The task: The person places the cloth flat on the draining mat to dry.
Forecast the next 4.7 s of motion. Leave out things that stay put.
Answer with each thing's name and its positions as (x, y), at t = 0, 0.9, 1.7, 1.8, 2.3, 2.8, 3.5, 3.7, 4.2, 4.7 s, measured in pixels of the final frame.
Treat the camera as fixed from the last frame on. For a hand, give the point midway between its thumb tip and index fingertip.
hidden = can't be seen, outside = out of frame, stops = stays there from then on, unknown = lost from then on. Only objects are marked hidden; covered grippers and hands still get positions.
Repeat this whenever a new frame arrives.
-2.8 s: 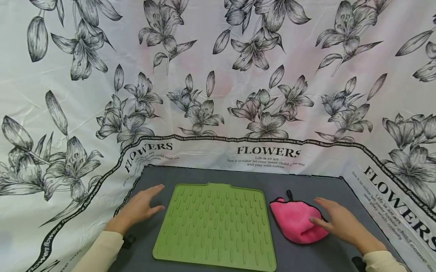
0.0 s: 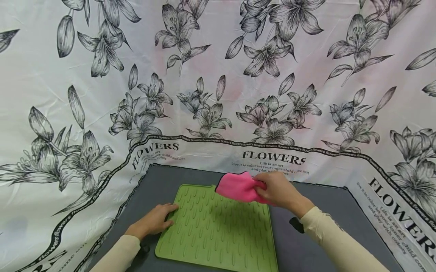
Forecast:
pink cloth with black trim: (242, 187) (232, 223) (232, 223) (232, 223) (232, 223) (231, 224) (227, 219) (227, 213) (220, 205) (221, 195)
left hand: (180, 214) (182, 214) (200, 200) (203, 200) (210, 209) (209, 218) (198, 205) (195, 198) (189, 185) (195, 168)
right hand: (259, 188) (252, 205) (255, 204) (256, 205) (254, 213) (252, 221) (255, 212) (256, 205) (257, 195) (265, 187)

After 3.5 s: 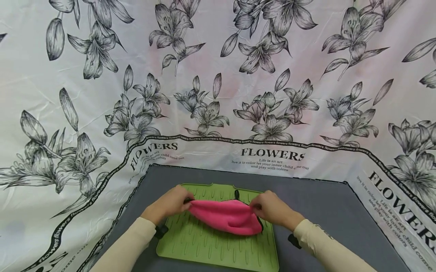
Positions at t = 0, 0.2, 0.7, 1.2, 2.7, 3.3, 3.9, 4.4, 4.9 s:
pink cloth with black trim: (226, 216) (226, 211) (219, 203) (219, 193) (222, 214) (222, 214) (225, 206) (223, 225) (224, 226)
left hand: (197, 204) (194, 197) (188, 184) (192, 166) (199, 223) (200, 232) (198, 210) (194, 216) (191, 211)
right hand: (254, 209) (255, 202) (255, 192) (263, 184) (252, 221) (250, 222) (262, 214) (256, 231) (255, 206)

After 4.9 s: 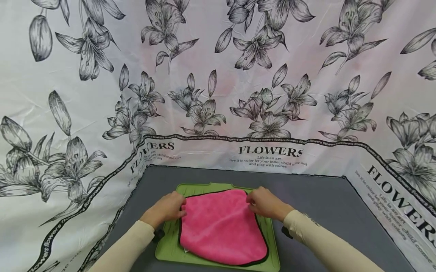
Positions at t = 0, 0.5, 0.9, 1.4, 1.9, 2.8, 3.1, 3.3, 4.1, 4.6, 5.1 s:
pink cloth with black trim: (221, 227) (221, 227) (221, 227) (221, 227) (222, 221) (222, 221) (222, 221) (222, 221) (223, 220) (223, 214) (220, 222)
left hand: (188, 211) (190, 208) (190, 205) (191, 201) (196, 186) (194, 207) (195, 219) (192, 227) (199, 239) (196, 224) (194, 224)
right hand: (253, 206) (250, 197) (246, 196) (246, 197) (252, 194) (251, 208) (253, 217) (252, 222) (254, 249) (255, 238) (253, 244)

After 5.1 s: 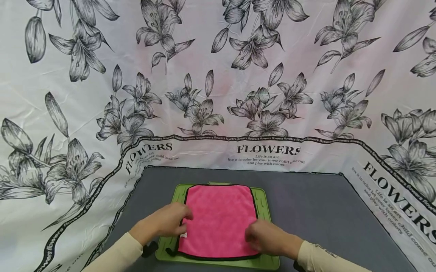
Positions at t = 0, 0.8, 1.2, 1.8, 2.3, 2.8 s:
left hand: (193, 223) (188, 252) (186, 251) (187, 198) (191, 190) (196, 189)
right hand: (253, 242) (255, 250) (254, 251) (253, 202) (252, 192) (248, 193)

